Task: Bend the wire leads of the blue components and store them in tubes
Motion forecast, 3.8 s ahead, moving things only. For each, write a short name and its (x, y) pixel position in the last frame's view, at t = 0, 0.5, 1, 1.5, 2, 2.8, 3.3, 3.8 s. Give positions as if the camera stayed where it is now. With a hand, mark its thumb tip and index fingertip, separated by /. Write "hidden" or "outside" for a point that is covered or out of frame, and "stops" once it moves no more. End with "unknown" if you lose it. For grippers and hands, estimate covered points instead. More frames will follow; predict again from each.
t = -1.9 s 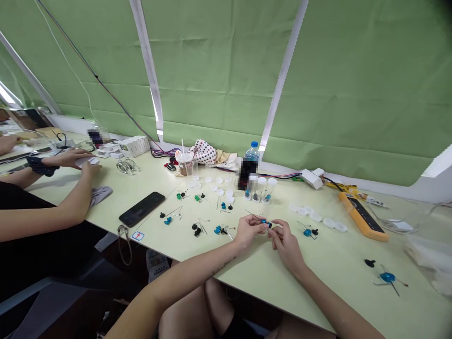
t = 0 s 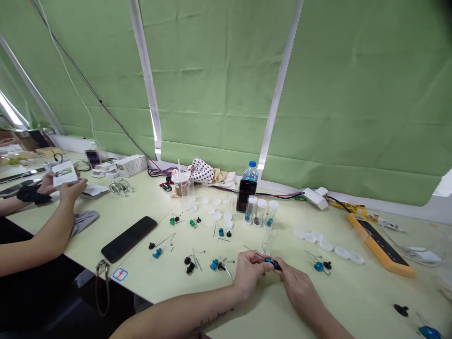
blue component with wire leads and black knob: (272, 262) (277, 264) (278, 268) (281, 271) (286, 277) (285, 282) (284, 274) (291, 252)
left hand: (276, 267)/(271, 263) (281, 270)/(276, 266) (283, 270)/(276, 273) (284, 275)/(280, 275) (286, 276)/(297, 282) (279, 262)/(281, 271) (288, 279)/(291, 276) (272, 258)/(263, 237)
right hand: (281, 274)/(272, 261) (282, 274)/(279, 267) (283, 278)/(281, 274) (283, 279)/(282, 280) (308, 257)/(293, 257) (300, 267)/(295, 272) (299, 262)/(292, 262) (310, 239)/(307, 241)

